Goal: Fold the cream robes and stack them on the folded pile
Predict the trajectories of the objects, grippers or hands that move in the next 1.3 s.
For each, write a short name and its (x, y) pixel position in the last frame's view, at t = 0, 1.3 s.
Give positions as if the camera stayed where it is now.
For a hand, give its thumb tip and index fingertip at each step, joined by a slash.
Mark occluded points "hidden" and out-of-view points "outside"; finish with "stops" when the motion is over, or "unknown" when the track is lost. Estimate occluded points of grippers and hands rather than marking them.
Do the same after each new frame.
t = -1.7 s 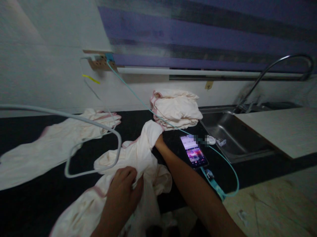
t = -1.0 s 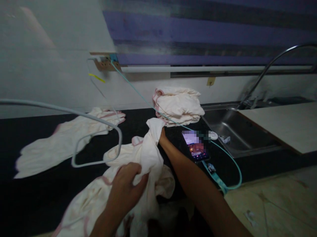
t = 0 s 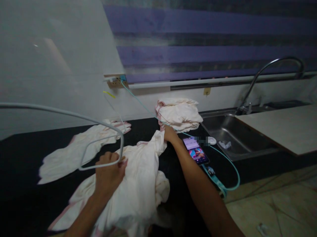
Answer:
cream robe with pink trim: (133, 188) (131, 197)
left hand: (123, 162)/(120, 164) (110, 169)/(109, 173)
right hand: (158, 131)/(159, 129) (195, 183)/(187, 170)

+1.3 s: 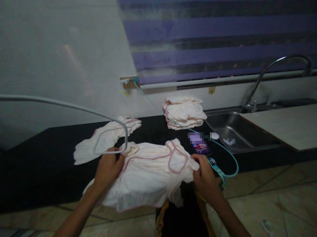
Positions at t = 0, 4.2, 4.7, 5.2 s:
cream robe with pink trim: (146, 175) hidden (160, 180) (159, 175)

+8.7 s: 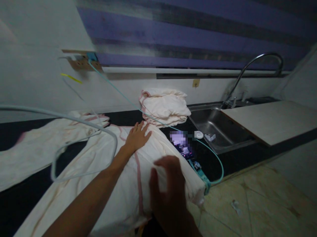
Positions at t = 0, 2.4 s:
right hand: (157, 168)/(155, 164) (213, 136)/(210, 125)

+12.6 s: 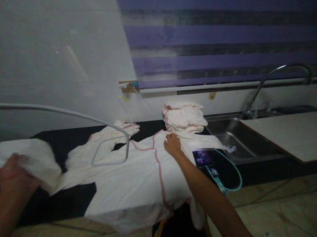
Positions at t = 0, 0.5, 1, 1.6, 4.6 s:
cream robe with pink trim: (144, 178) (149, 177) (152, 178) (150, 180) (156, 172)
right hand: (166, 141)/(167, 138) (165, 141)/(167, 138) (157, 134)/(155, 136) (177, 132)/(178, 128) (167, 131)/(164, 132)

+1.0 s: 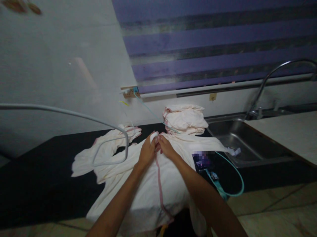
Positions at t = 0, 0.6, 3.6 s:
left hand: (155, 139)/(156, 133) (145, 164)/(144, 161) (190, 157)/(187, 148)
right hand: (156, 137)/(155, 139) (177, 135)/(178, 130) (165, 134)/(163, 135)

